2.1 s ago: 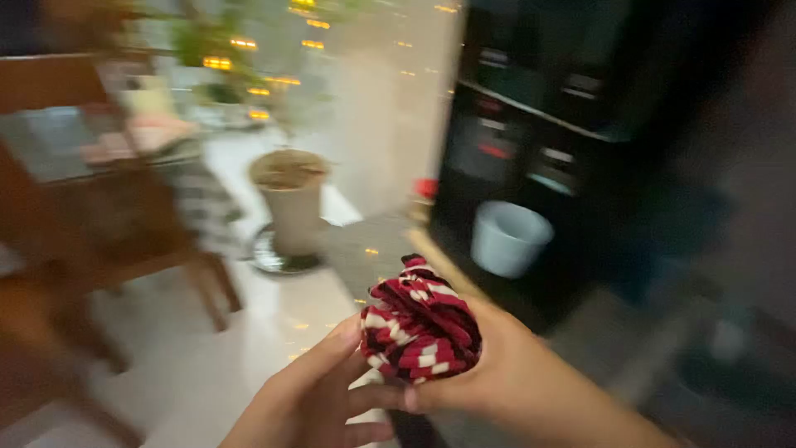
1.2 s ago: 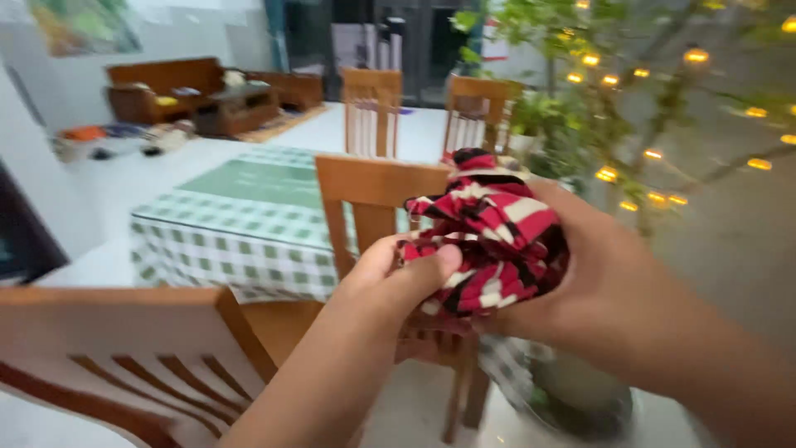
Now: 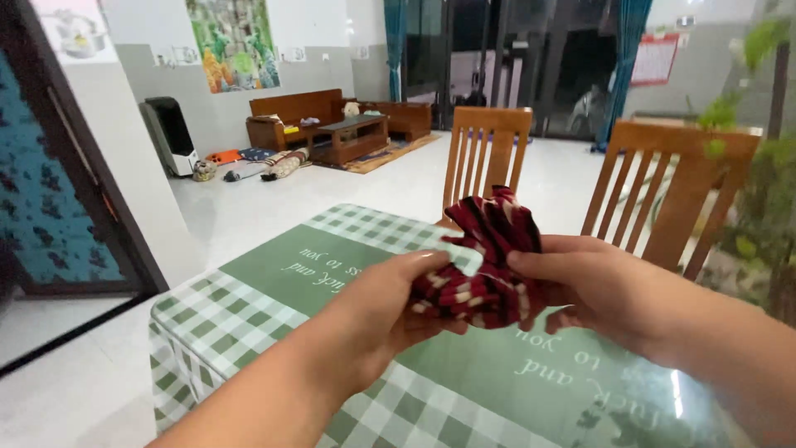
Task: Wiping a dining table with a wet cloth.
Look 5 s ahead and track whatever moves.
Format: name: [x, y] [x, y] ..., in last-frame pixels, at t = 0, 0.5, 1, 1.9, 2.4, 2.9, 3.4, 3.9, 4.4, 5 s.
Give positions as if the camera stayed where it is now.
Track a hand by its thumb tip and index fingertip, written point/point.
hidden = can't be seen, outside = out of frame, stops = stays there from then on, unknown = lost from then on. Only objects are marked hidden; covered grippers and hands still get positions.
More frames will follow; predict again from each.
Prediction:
red, black and white striped cloth: [485, 271] [496, 298] [493, 317] [460, 397] [483, 402] [397, 366] [322, 383] [311, 366] [320, 357] [349, 348]
left hand: [436, 254]/[463, 280] [459, 288]/[460, 306] [455, 304]/[456, 319] [459, 380]/[465, 368] [493, 398]/[486, 356] [391, 358]/[402, 313] [323, 359]/[344, 336] [310, 333]/[315, 338] [320, 340]/[329, 339] [353, 326]/[363, 325]
right hand: [518, 257]/[500, 270] [517, 291]/[502, 307] [510, 312]/[491, 324] [478, 368]/[463, 365] [509, 376]/[512, 373] [419, 324]/[431, 333] [330, 343]/[347, 352] [301, 358]/[318, 347] [325, 344]/[332, 349] [353, 327]/[363, 335]

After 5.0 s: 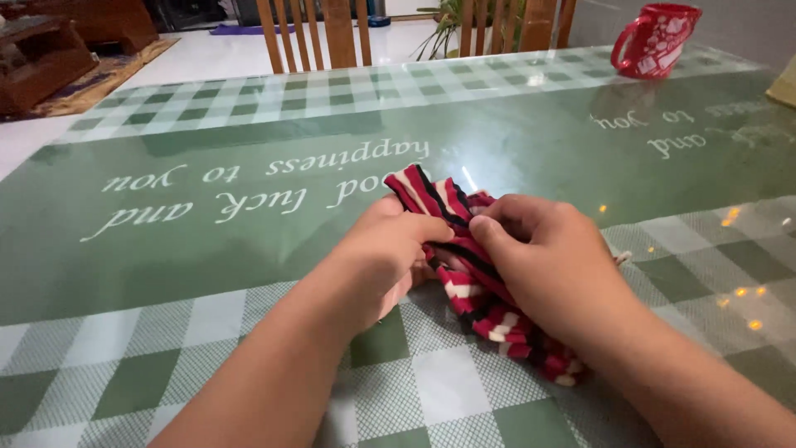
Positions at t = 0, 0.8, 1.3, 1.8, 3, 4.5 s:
red, black and white striped cloth: [473, 274] [413, 256] [438, 212] [449, 214] [349, 207] [353, 205]
left hand: [450, 225]/[462, 214] [358, 129]/[346, 145] [387, 169]/[365, 163] [357, 167]/[359, 192] [454, 296]/[429, 246] [104, 129]/[113, 125]
right hand: [475, 219]/[481, 230] [455, 241]/[471, 246] [506, 102]/[437, 128] [503, 113]/[468, 130] [451, 245]/[421, 203] [552, 159]/[538, 153]

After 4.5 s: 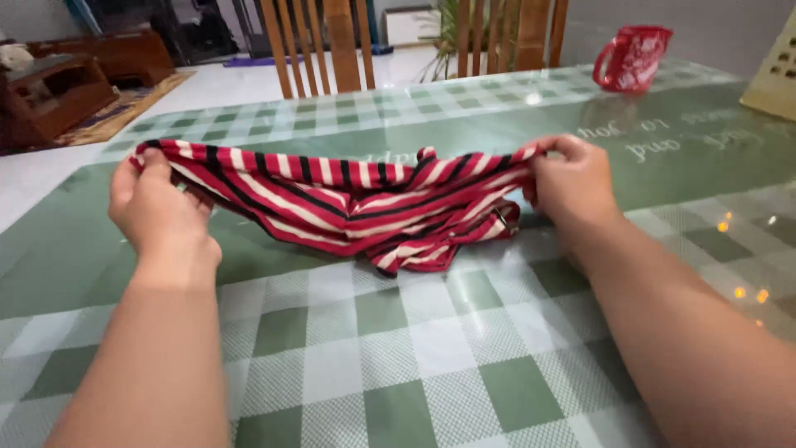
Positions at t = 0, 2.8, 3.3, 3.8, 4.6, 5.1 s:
red, black and white striped cloth: [361, 205] [403, 234] [401, 240] [410, 229] [426, 190] [417, 275]
left hand: [155, 147]/[162, 144] [182, 171]/[181, 155] unknown
right hand: [533, 160]/[520, 156] [601, 199]/[634, 152] [583, 227]/[590, 193] [645, 267]/[637, 252] outside [598, 205]/[627, 206]

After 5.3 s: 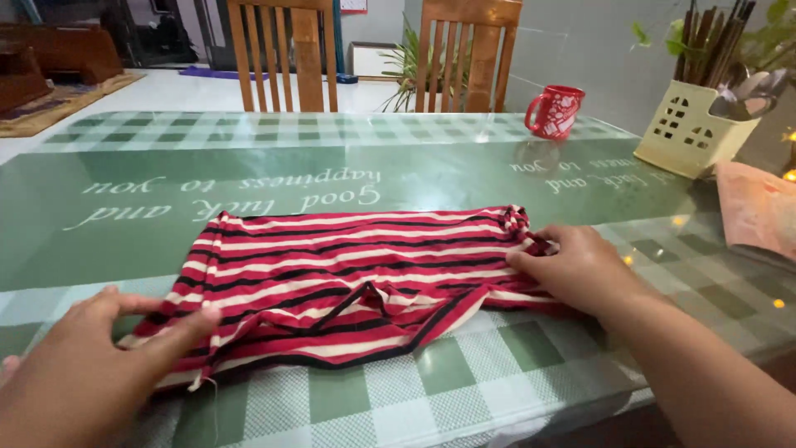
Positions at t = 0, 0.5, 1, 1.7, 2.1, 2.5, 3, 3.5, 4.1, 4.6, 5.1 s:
red, black and white striped cloth: [361, 284] [336, 287] [372, 281] [374, 272] [390, 279] [397, 231] [419, 282] [414, 246] [327, 272] [324, 272] [337, 258]
left hand: [207, 323]/[155, 319] [187, 316]/[172, 320] [319, 194]/[320, 196] [381, 305]/[349, 256] [371, 250]/[357, 261] [375, 150]/[413, 174] [412, 289]/[382, 248] [387, 279]/[387, 258] [242, 363]/[284, 314] [272, 291]/[270, 291] [315, 242]/[277, 204]
right hand: [510, 257]/[532, 241] [426, 180]/[424, 158] [560, 175]/[540, 161] [378, 260]/[364, 222] [422, 233]/[412, 212] [482, 202]/[466, 192] [498, 237]/[495, 189] [469, 242]/[448, 226] [500, 216]/[485, 211] unknown

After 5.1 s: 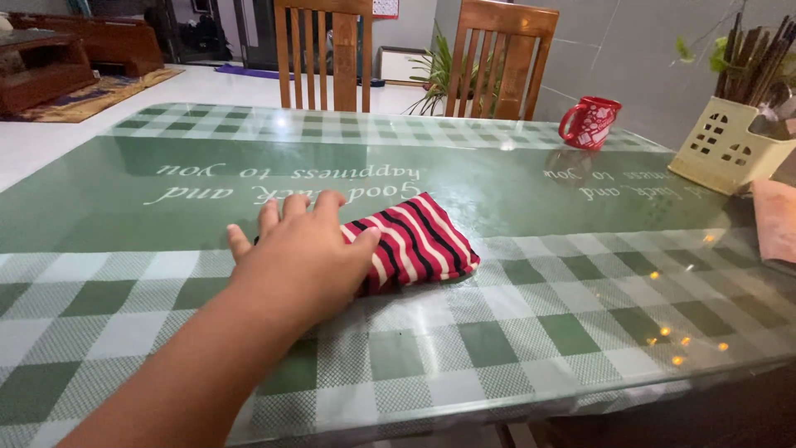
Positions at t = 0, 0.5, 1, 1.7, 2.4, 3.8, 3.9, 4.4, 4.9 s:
red, black and white striped cloth: [392, 246] [396, 256] [364, 275] [401, 302] [399, 214] [435, 231] [433, 220] [429, 218] [433, 270]
left hand: [375, 230]/[336, 193] [351, 257]/[328, 225] [355, 261]/[329, 240] [391, 287]/[383, 238] [385, 207]/[381, 181] [434, 222]/[414, 195] [429, 209]/[412, 187] [429, 211]/[413, 184] [434, 270]/[408, 228]
right hand: [713, 0]/[688, 10] [460, 122]/[452, 119] [388, 279]/[370, 248] [426, 297]/[421, 244] [409, 214]/[407, 187] [450, 231]/[433, 204] [447, 216]/[432, 196] [445, 229]/[436, 207] [455, 281]/[443, 252]

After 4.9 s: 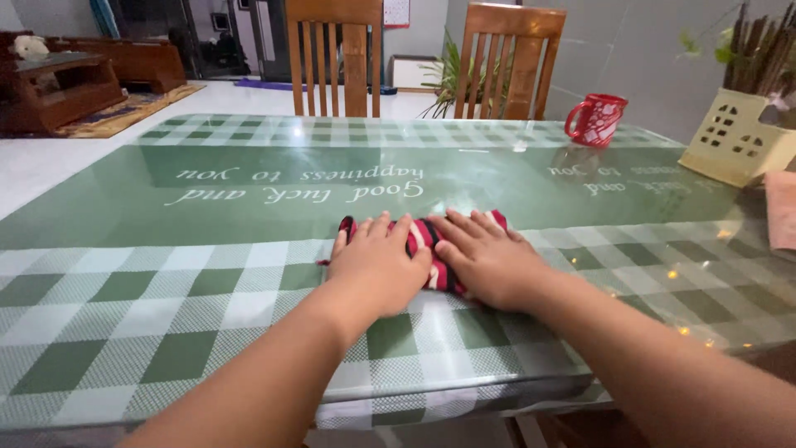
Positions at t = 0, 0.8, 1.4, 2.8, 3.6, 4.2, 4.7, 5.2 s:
red, black and white striped cloth: [425, 251] [406, 266] [409, 200] [418, 269] [416, 272] [418, 309] [407, 241] [404, 196]
left hand: [424, 249]/[402, 212] [401, 260]/[386, 212] [405, 189]/[392, 167] [415, 272]/[395, 234] [411, 274]/[392, 242] [412, 306]/[395, 259] [400, 236]/[386, 211] [399, 193]/[388, 177]
right hand: [447, 262]/[437, 236] [422, 262]/[416, 219] [415, 192]/[413, 173] [442, 289]/[432, 266] [433, 272]/[430, 242] [438, 305]/[431, 264] [420, 234]/[416, 210] [415, 205]/[408, 193]

